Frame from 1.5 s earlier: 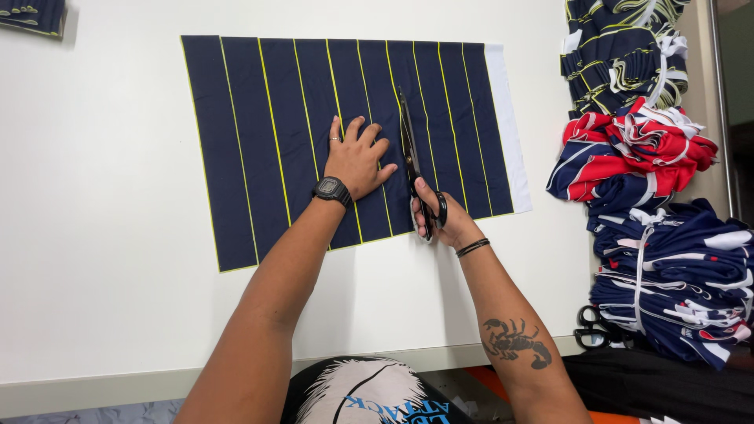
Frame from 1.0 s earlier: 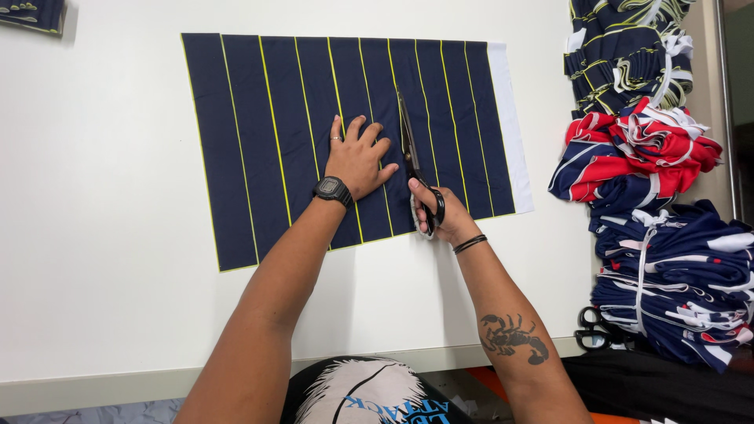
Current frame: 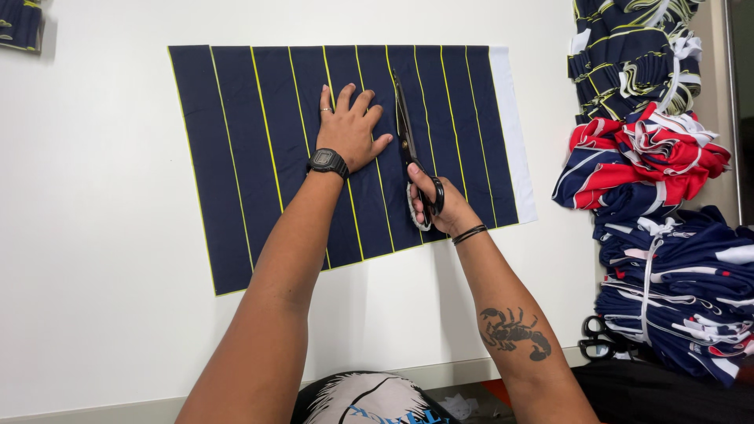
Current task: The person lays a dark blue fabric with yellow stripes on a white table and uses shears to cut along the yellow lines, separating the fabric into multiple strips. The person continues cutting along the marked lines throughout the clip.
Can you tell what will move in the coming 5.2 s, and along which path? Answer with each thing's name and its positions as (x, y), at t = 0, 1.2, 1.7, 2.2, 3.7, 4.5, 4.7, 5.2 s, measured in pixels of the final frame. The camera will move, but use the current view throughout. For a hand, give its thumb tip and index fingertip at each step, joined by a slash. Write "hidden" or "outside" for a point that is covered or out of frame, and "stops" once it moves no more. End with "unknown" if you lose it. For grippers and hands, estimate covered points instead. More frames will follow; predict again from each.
large black-handled tailor's shears: (409, 153) (404, 125) (403, 118) (453, 240) (451, 297) (452, 288) (450, 276) (450, 278)
left hand: (387, 138)/(377, 111) (388, 138)/(376, 111) (388, 138)/(377, 110) (394, 131)/(386, 100) (416, 239)/(414, 231) stops
right hand: (410, 164)/(414, 196) (402, 137)/(410, 166) (403, 128)/(410, 160) (446, 290)/(447, 298) (462, 325)/(456, 342) (462, 314)/(455, 334) (460, 303)/(455, 324) (455, 303)/(455, 326)

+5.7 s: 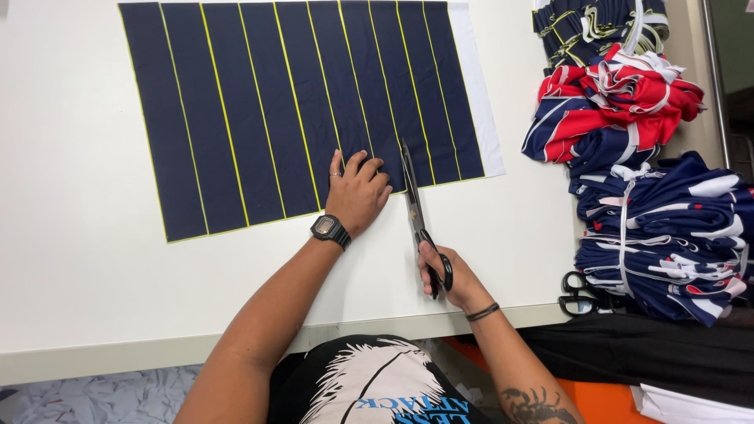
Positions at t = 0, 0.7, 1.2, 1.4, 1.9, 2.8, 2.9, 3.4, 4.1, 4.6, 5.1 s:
large black-handled tailor's shears: (417, 218) (415, 206) (414, 191) (412, 187) (411, 188) (411, 157) (411, 158) (409, 142) (405, 132) (405, 129) (397, 115)
left hand: (388, 188)/(384, 181) (388, 189)/(385, 181) (389, 188)/(385, 180) (389, 187)/(385, 180) (390, 187)/(386, 180) (389, 144)/(381, 123) (389, 144)/(381, 123) (389, 143)/(381, 122) (389, 142)/(380, 122) (384, 87)/(375, 60) (379, 93)/(369, 63)
right hand: (423, 241)/(422, 266) (416, 226)/(420, 251) (419, 206)/(416, 235) (418, 200)/(415, 228) (409, 204)/(417, 229) (415, 172)/(416, 200) (411, 173)/(416, 200) (415, 150)/(413, 185) (408, 142)/(413, 174) (411, 136)/(411, 173) (403, 121)/(404, 157)

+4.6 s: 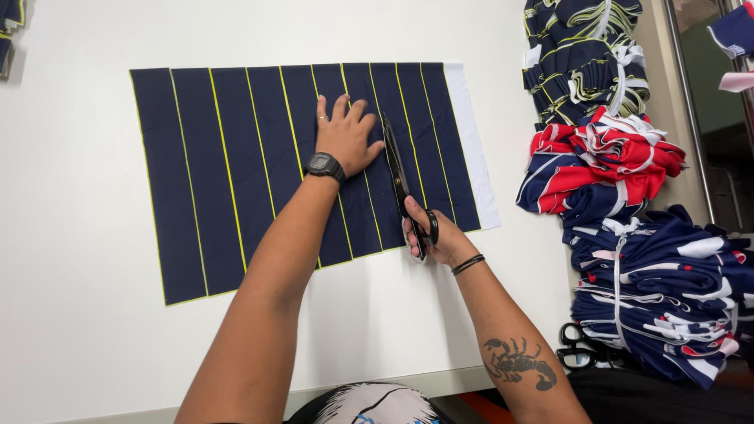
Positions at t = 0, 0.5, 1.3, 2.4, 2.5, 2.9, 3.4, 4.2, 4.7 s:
large black-handled tailor's shears: (401, 188) (393, 175) (389, 157) (380, 138) (380, 136) (378, 136) (376, 124) (449, 339) (432, 304)
left hand: (378, 147)/(369, 122) (373, 151)/(362, 124) (374, 152)/(362, 124) (363, 118)/(353, 92) (364, 119)/(353, 92) (364, 117)/(353, 91) (363, 120)/(352, 92) (396, 224)/(394, 214) (395, 244)/(393, 234)
right hand: (408, 197)/(408, 230) (398, 182)/(400, 213) (394, 164)/(398, 197) (385, 144)/(389, 178) (385, 143)/(388, 177) (378, 147)/(388, 175) (374, 135)/(384, 164) (461, 369)/(453, 387) (442, 332)/(437, 351)

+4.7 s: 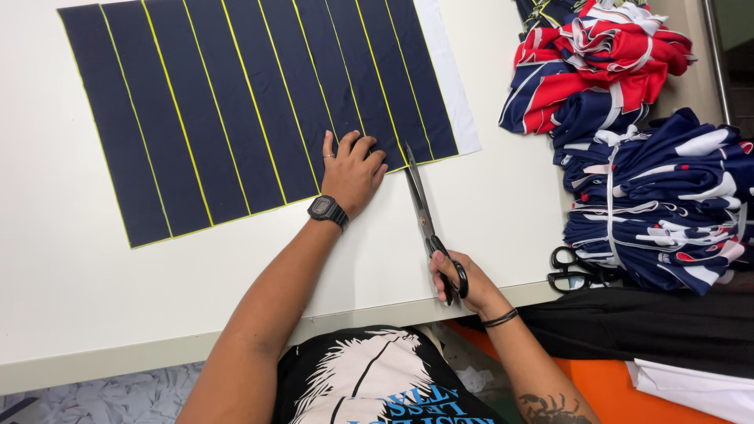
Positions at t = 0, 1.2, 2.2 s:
large black-handled tailor's shears: (426, 226) (424, 227) (419, 203)
right hand: (437, 252)/(435, 273) (431, 248)/(437, 272) (427, 223)/(429, 249)

